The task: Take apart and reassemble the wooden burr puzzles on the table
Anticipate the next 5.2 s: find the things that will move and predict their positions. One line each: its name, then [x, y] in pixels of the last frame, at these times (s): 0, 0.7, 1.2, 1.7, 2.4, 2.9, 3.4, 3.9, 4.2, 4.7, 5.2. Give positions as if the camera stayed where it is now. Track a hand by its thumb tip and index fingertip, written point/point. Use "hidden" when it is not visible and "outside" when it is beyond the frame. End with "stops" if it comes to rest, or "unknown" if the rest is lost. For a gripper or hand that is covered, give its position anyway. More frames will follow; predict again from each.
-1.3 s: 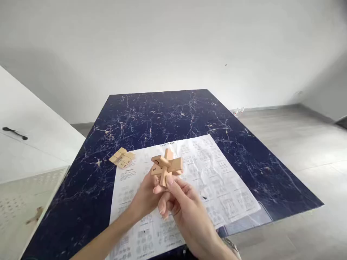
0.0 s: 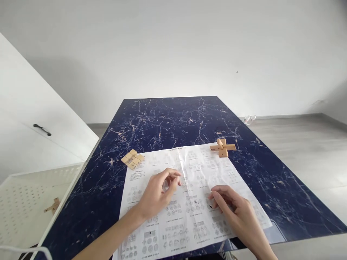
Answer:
light notched wooden puzzle piece marked 3: [129, 157] [130, 159] [167, 192] [171, 193] [170, 193] [168, 190] [167, 191] [167, 191] [166, 192] [168, 191] [149, 184]
light notched wooden puzzle piece marked 2: [133, 160] [134, 159] [172, 188] [177, 191] [177, 192] [177, 192] [177, 192] [177, 193] [181, 196] [185, 195] [174, 199]
light notched wooden puzzle piece marked 1: [137, 162] [138, 160] [177, 185] [184, 189] [185, 193] [186, 192] [187, 192] [186, 191] [186, 196] [190, 196] [186, 200]
left hand: [179, 178]/[181, 179] [143, 160]/[132, 148] [183, 197]/[175, 170] [182, 209]/[173, 174] [174, 205]/[170, 179] [171, 203]/[168, 177] [169, 201]/[167, 176] [168, 199]/[169, 176] [167, 200]/[167, 178] [174, 202]/[170, 175] [161, 182]/[159, 186]
right hand: [213, 192]/[211, 196] [215, 196]/[212, 200] [215, 195]/[211, 199] [204, 203]/[200, 199] [188, 205]/[185, 198] [188, 203]/[188, 198] [191, 203]/[190, 187] [184, 203]/[178, 197] [187, 210]/[183, 203] [187, 212]/[190, 189] [174, 211]/[176, 187]

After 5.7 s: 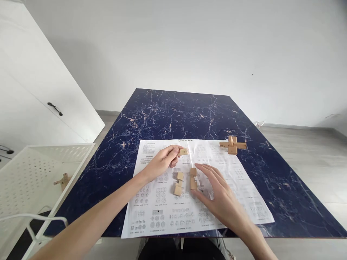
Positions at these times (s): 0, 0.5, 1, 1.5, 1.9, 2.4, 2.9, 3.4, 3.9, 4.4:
light notched wooden puzzle piece marked 3: [182, 152] [177, 147] [197, 134] [196, 134] [192, 137] [183, 148] [186, 148] [187, 148] [185, 149] [187, 146]
light notched wooden puzzle piece marked 1: [193, 178] [184, 157] [186, 155] [171, 139] [177, 142] [183, 146] [187, 145] [188, 145] [187, 149] [189, 149]
left hand: [181, 147]/[184, 154] [172, 144]/[176, 143] [195, 166]/[188, 147] [166, 124]/[171, 142] [178, 132]/[181, 142] [174, 131]/[191, 139] [181, 133]/[197, 145] [177, 133]/[194, 151] [169, 132]/[193, 149] [181, 134]/[196, 153]
right hand: [195, 187]/[194, 167] [183, 161]/[184, 142] [203, 135]/[195, 137] [198, 138]/[194, 139] [195, 141]/[191, 141] [188, 151]/[189, 148] [190, 151]/[191, 148] [191, 151]/[190, 147] [192, 152]/[189, 143] [192, 148]/[187, 142]

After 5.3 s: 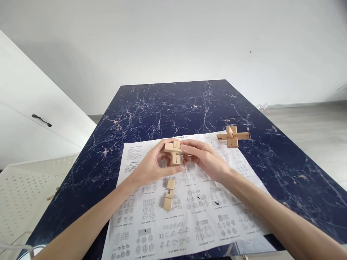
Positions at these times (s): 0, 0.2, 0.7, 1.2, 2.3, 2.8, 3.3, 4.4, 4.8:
light notched wooden puzzle piece marked 3: [176, 149] [175, 148] [161, 135] [160, 134] [166, 140] [167, 143] [169, 145] [181, 149] [182, 152]
light notched wooden puzzle piece marked 2: [169, 195] [169, 195] [169, 195] [167, 192] [177, 145] [175, 146] [176, 149] [172, 150] [172, 154]
light notched wooden puzzle piece marked 1: [176, 154] [175, 152] [162, 138] [162, 137] [169, 145] [171, 147] [173, 149] [176, 153] [176, 154]
left hand: [184, 169]/[179, 142] [183, 166]/[178, 143] [172, 145]/[162, 129] [171, 146]/[161, 130] [177, 156]/[167, 132] [178, 157]/[171, 134] [180, 161]/[173, 137] [183, 171]/[179, 141] [183, 170]/[179, 140]
right hand: [179, 145]/[175, 149] [178, 143]/[175, 147] [162, 196]/[165, 178] [164, 213]/[162, 183] [180, 144]/[171, 142] [178, 145]/[170, 141] [178, 149]/[171, 144] [184, 148]/[186, 156] [181, 144]/[193, 162]

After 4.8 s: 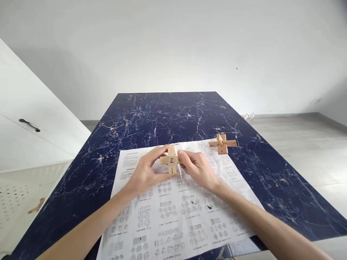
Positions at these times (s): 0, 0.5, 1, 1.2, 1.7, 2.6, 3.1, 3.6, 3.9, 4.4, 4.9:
light notched wooden puzzle piece marked 3: [178, 159] [175, 156] [175, 156] [175, 156] [175, 155] [226, 171] [230, 162] stops
light notched wooden puzzle piece marked 2: [169, 160] [165, 156] [166, 156] [166, 157] [166, 157] [223, 174] [226, 159] stops
light notched wooden puzzle piece marked 1: [172, 161] [171, 157] [171, 157] [171, 158] [171, 158] [225, 175] [229, 165] stops
left hand: [179, 176]/[176, 147] [179, 172]/[173, 143] [169, 154]/[176, 149] [171, 156]/[178, 150] [173, 159]/[178, 152] [165, 151]/[172, 151] [164, 150]/[170, 152] [165, 148]/[168, 156] stops
right hand: [177, 151]/[188, 168] [176, 153]/[188, 168] [176, 155]/[186, 166] [175, 155]/[186, 167] [176, 156]/[188, 166] [227, 175]/[228, 188] [226, 184]/[232, 206] [212, 201]/[212, 213] [216, 198]/[214, 214] [221, 198]/[213, 210] [222, 198]/[213, 210]

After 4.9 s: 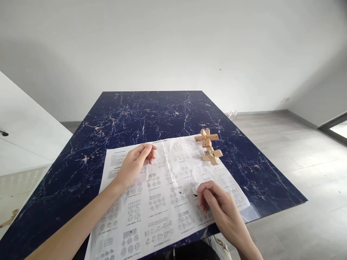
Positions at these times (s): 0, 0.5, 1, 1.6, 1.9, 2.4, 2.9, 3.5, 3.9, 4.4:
brown slotted wooden puzzle slat marked 1: [206, 139] [206, 139] [206, 139] [205, 133] [193, 135] [152, 152] [150, 158] [150, 159] [155, 152] [152, 149]
brown slotted wooden puzzle slat marked 2: [204, 135] [204, 135] [204, 135] [205, 128] [196, 128] [153, 145] [151, 150] [151, 152] [154, 147] [154, 149]
brown slotted wooden puzzle slat marked 3: [207, 137] [207, 137] [207, 137] [207, 132] [194, 132] [150, 149] [150, 154] [150, 155] [152, 149] [148, 151]
left hand: [153, 145]/[157, 153] [153, 146]/[157, 153] [157, 150]/[159, 157] [171, 182]/[171, 156] [171, 175]/[173, 153] [152, 163]/[142, 136] [154, 172]/[149, 141] [155, 175]/[151, 146] [154, 165]/[151, 140] [150, 156]/[154, 146]
right hand: [204, 187]/[198, 198] [202, 187]/[196, 197] [227, 148]/[228, 144] [213, 132]/[215, 135] [202, 136]/[202, 139] [158, 150]/[162, 154] [160, 156]/[160, 157] [160, 156]/[159, 158] [161, 150]/[161, 153] [169, 143]/[163, 150]

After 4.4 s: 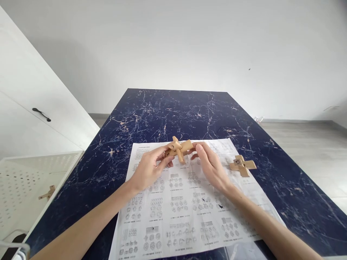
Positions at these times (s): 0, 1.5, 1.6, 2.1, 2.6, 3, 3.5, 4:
brown slotted wooden puzzle slat marked 1: [178, 149] [181, 151] [180, 150] [181, 149] [176, 147] [181, 148] [185, 149] [188, 157]
brown slotted wooden puzzle slat marked 2: [180, 149] [183, 162] [182, 161] [183, 161] [177, 158] [177, 158] [165, 146] [178, 161]
brown slotted wooden puzzle slat marked 3: [173, 150] [183, 156] [184, 155] [185, 153] [179, 151] [179, 151] [165, 141] [180, 152]
left hand: [176, 156]/[179, 146] [181, 165]/[174, 139] [170, 148]/[173, 146] [180, 154]/[182, 176] [176, 155]/[177, 171] [177, 154]/[176, 171] [165, 144]/[163, 161] [181, 159]/[176, 173]
right hand: [198, 145]/[189, 152] [192, 157]/[193, 166] [193, 156]/[193, 164] [193, 156]/[192, 161] [185, 160]/[186, 153] [184, 161]/[183, 160] [192, 153]/[190, 155] [192, 156]/[190, 160]

